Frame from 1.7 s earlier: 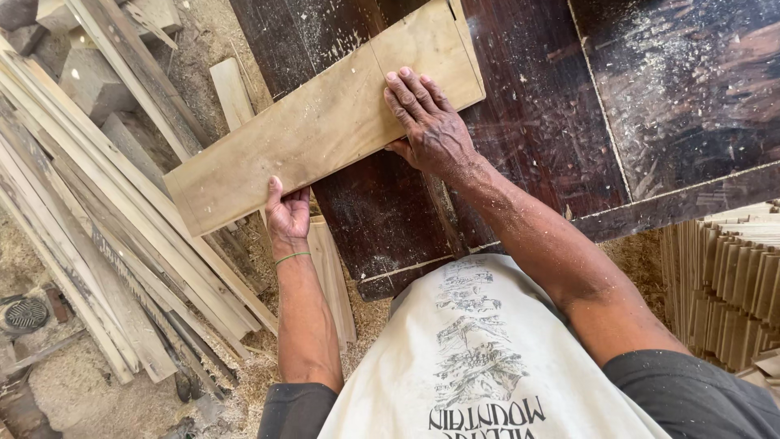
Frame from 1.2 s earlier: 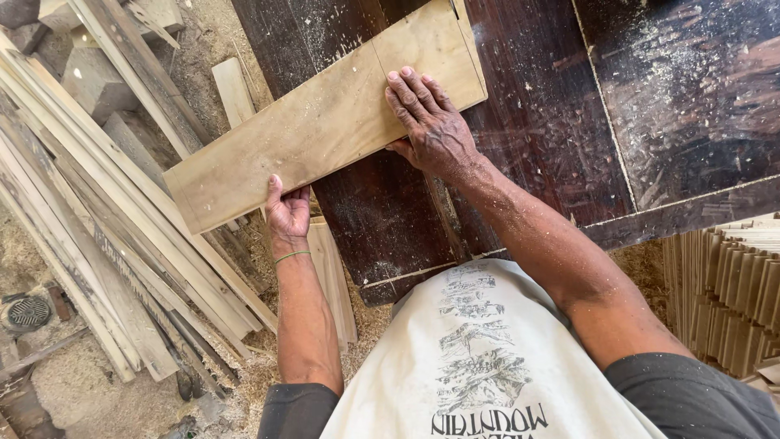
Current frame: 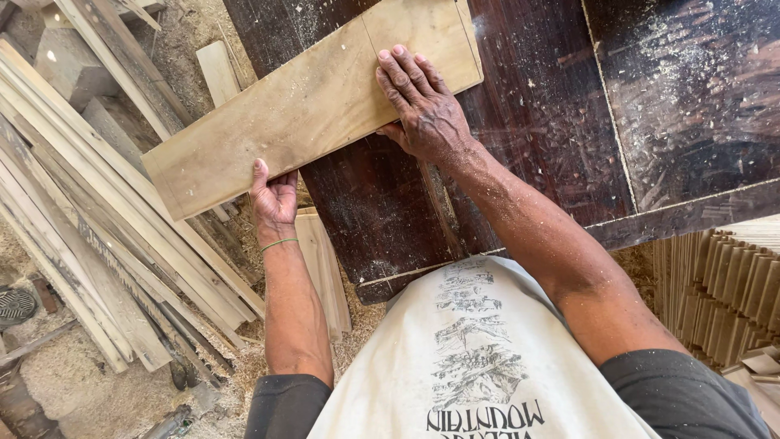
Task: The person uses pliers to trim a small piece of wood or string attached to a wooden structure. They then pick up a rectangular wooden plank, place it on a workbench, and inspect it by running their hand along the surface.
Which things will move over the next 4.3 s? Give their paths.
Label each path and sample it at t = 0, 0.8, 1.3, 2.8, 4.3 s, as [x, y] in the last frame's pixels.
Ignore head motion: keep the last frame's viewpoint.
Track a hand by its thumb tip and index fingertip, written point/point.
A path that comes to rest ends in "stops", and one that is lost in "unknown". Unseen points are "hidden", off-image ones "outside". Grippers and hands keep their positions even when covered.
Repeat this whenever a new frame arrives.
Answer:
rectangular light wooden plank: [314, 105] [312, 98] [308, 93] [306, 71] [299, 56]
left hand: [257, 162]/[264, 154] [254, 156]/[261, 149] [250, 150]/[260, 145] [242, 136]/[251, 131] [234, 120]/[244, 118]
right hand: [381, 132]/[380, 66] [378, 125]/[377, 57] [374, 119]/[374, 51] [369, 98]/[367, 29] [360, 83]/[359, 8]

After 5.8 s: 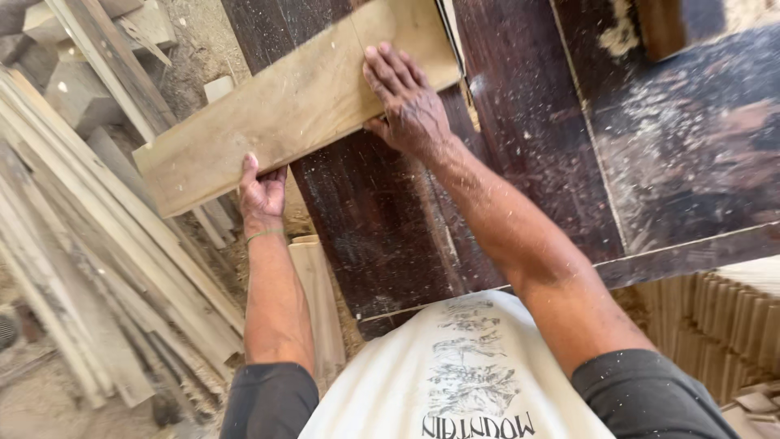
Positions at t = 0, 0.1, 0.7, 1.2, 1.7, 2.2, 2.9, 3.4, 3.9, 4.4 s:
rectangular light wooden plank: [300, 105] [301, 130] [332, 221] [332, 217] [335, 233] [335, 244] [323, 229] [319, 201] [324, 178] [323, 171]
small wooden offcut: [450, 30] [450, 30] [450, 30] [502, 98] [589, 275] [626, 309] hidden hidden hidden hidden
left hand: [249, 159]/[253, 151] [254, 176]/[258, 167] [297, 266]/[298, 253] [303, 269]/[301, 260] [295, 284]/[300, 283] [291, 293]/[295, 290] [279, 268]/[287, 257] [264, 249]/[275, 231] [266, 229]/[274, 217] [264, 221]/[271, 209]
right hand: [369, 129]/[369, 65] [374, 149]/[375, 86] [530, 95]/[516, 98] outside [559, 250]/[566, 199] [606, 252]/[617, 219] [436, 290]/[419, 270] [404, 251]/[405, 215] [403, 230]/[404, 190] [402, 221]/[401, 183]

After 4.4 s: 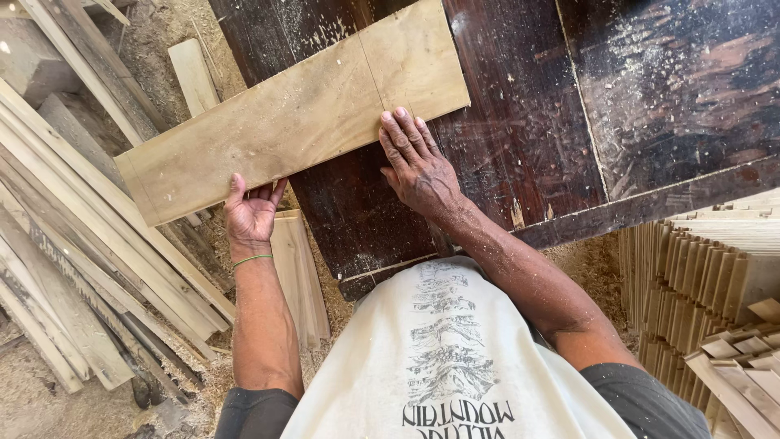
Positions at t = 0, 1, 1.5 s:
rectangular light wooden plank: [296, 118] [278, 86] [267, 69]
left hand: [234, 175]/[242, 166] [218, 142]/[231, 135] [209, 125]/[222, 119]
right hand: [382, 170]/[380, 127] [369, 124]/[365, 79] [363, 100]/[356, 57]

